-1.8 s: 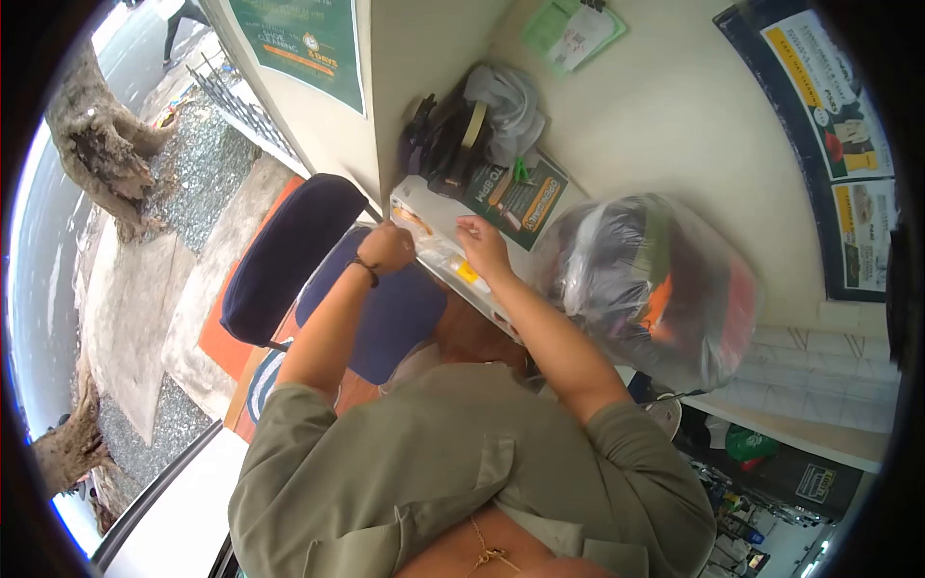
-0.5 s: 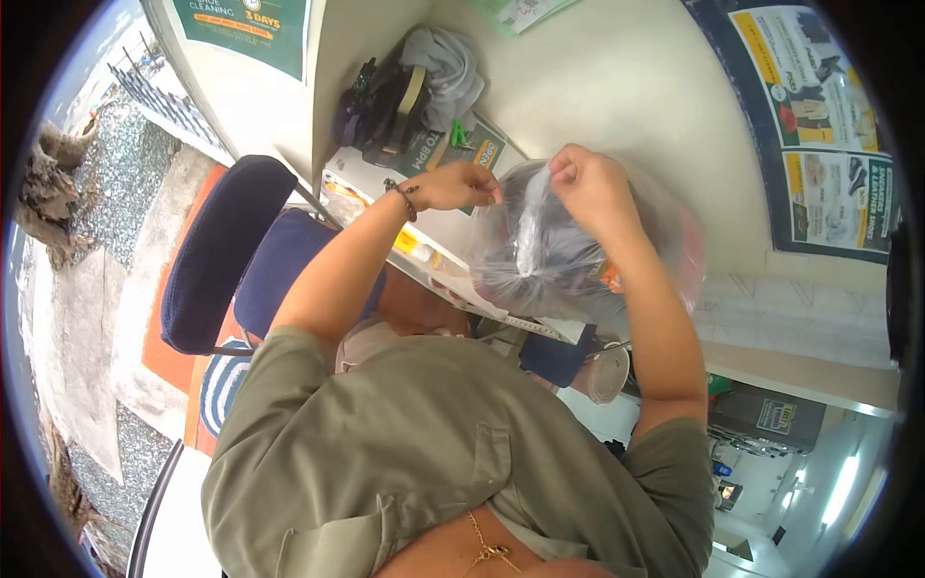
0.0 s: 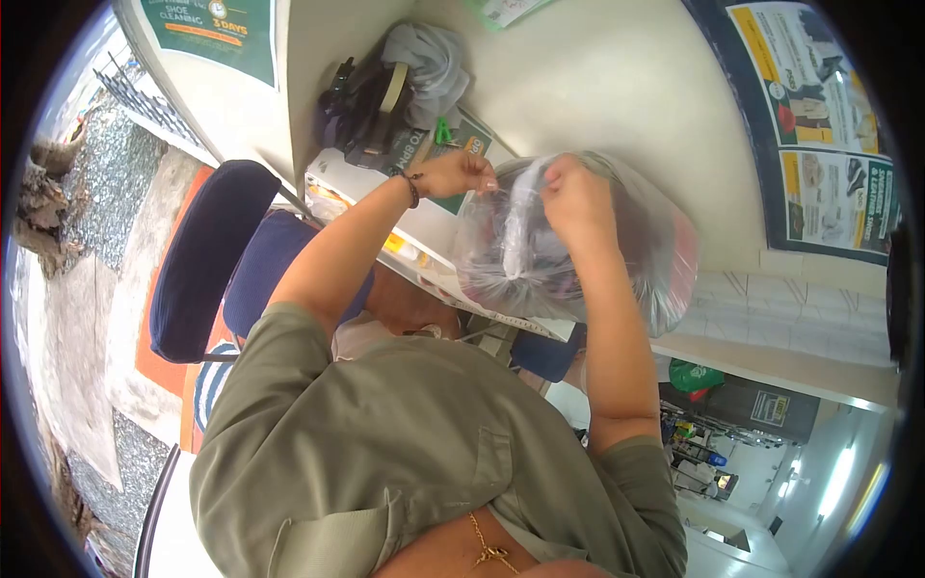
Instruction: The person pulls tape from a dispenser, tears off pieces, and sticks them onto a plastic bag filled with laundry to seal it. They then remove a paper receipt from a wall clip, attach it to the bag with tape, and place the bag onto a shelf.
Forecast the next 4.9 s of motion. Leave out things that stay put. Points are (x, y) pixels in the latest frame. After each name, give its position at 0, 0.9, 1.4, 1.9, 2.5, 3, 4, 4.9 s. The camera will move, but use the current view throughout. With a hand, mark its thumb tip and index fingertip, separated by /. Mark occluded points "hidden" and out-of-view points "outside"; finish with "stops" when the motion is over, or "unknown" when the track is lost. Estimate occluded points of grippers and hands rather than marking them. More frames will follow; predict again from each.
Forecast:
clear plastic bag of laundry: (578, 243) (582, 244) (621, 254) (672, 296) (640, 281) (601, 232) (637, 276) (575, 222)
left hand: (497, 186)/(491, 192) (502, 189)/(482, 170) (559, 176)/(538, 131) (708, 224)/(717, 156) (517, 237)/(495, 193) (498, 181)/(475, 145) (657, 321)/(691, 316) (446, 342)/(473, 325)
right hand: (554, 185)/(554, 176) (580, 189)/(588, 158) (695, 284)/(711, 273) (778, 311)/(800, 306) (709, 298)/(701, 279) (642, 321)/(631, 302) (603, 352)/(592, 341) (511, 435)/(508, 422)

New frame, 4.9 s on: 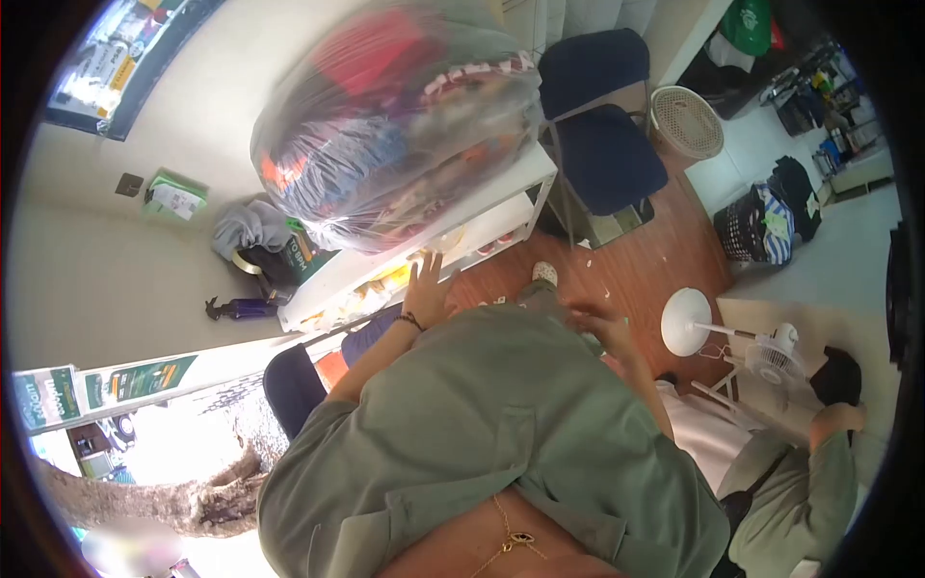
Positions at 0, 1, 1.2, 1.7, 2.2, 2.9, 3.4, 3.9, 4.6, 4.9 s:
left hand: (455, 304)/(456, 270) (512, 88)/(528, 61) (523, 63)/(536, 50) (527, 46)/(537, 45) (521, 44)/(525, 39) (522, 56)/(518, 44) (517, 45)/(509, 38) (514, 51)/(516, 46) (522, 51)/(516, 49) (546, 56)/(540, 15)
right hand: (582, 318)/(573, 306) (577, 379)/(578, 383) (593, 284)/(595, 286) (532, 62)/(531, 53) (526, 60)/(536, 59) (527, 63)/(526, 59) (518, 60)/(517, 53) (505, 66)/(504, 60) (503, 49)/(507, 53) (518, 59)/(516, 55)

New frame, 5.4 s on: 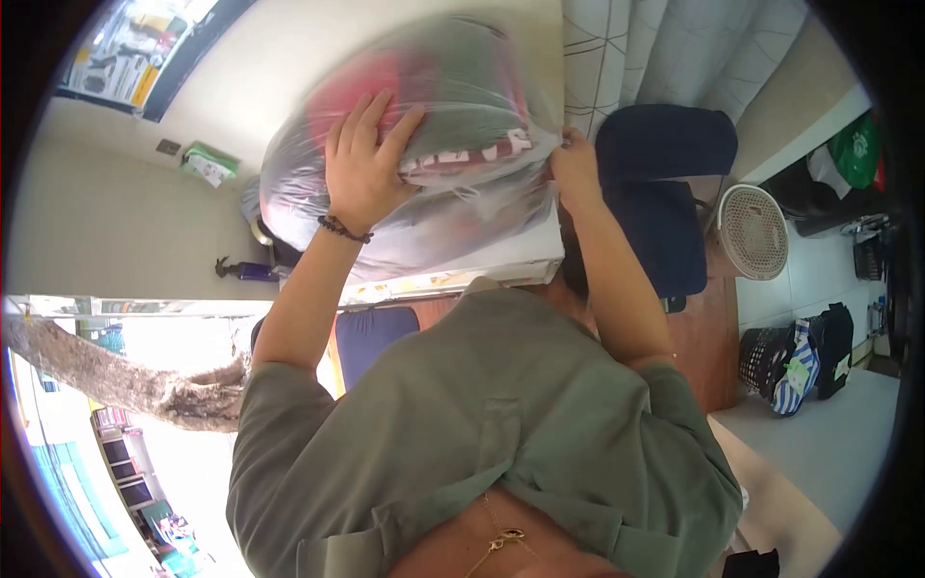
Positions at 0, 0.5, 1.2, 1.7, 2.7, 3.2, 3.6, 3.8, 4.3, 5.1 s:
clear plastic bag of laundry: (413, 149) (403, 136) (434, 136) (450, 118) hidden hidden hidden hidden hidden hidden
left hand: (421, 166)/(421, 109) (309, 242)/(293, 244) (551, 231)/(547, 183) (540, 149)/(545, 131) (362, 439)/(362, 437) (501, 441)/(507, 442) (457, 443)/(463, 438) (475, 456)/(480, 450) (485, 445)/(491, 441) (490, 437)/(501, 435)
right hand: (544, 145)/(547, 135) (562, 170)/(566, 157) (545, 159)/(544, 143) (542, 150)/(544, 137) (292, 242)/(304, 239) (272, 282)/(285, 272) (272, 304)/(283, 294) (273, 313)/(283, 302) (280, 314)/(289, 304) (292, 303)/(301, 295)

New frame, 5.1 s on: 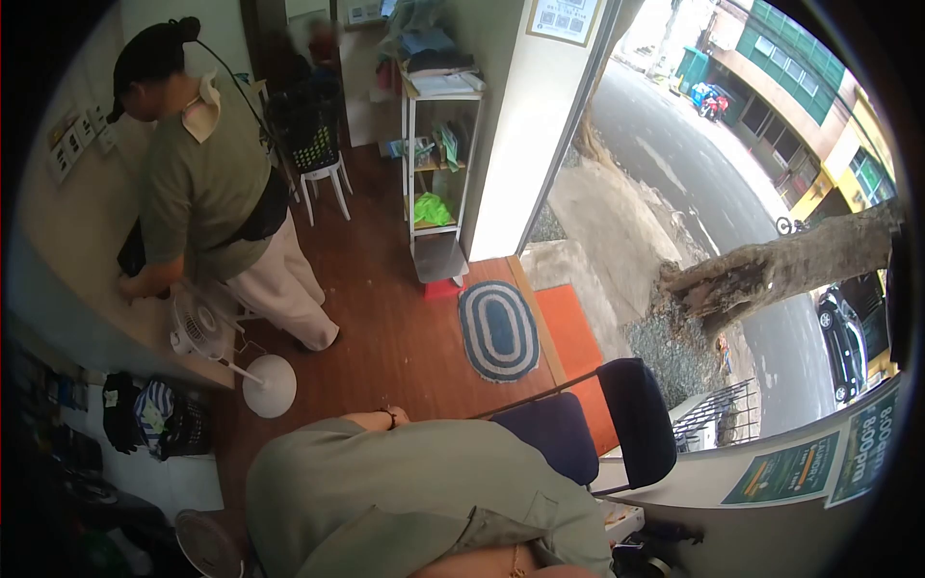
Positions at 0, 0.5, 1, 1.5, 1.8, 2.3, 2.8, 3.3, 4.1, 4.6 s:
strip of clear tape: hidden hidden (582, 479) (484, 465) (438, 468) (360, 559) outside outside hidden hidden
left hand: (414, 426)/(406, 423) (428, 420)/(422, 418) (420, 423)/(416, 420) (455, 432)/(468, 430) (437, 450)/(457, 450) (432, 478)/(442, 482) outside outside outside (404, 554)/(412, 562)
right hand: (623, 521)/(616, 526) (615, 519)/(610, 522) (588, 475)/(581, 489) (487, 469)/(484, 485) (454, 473)/(442, 486) (412, 554)/(398, 562) outside outside outside outside

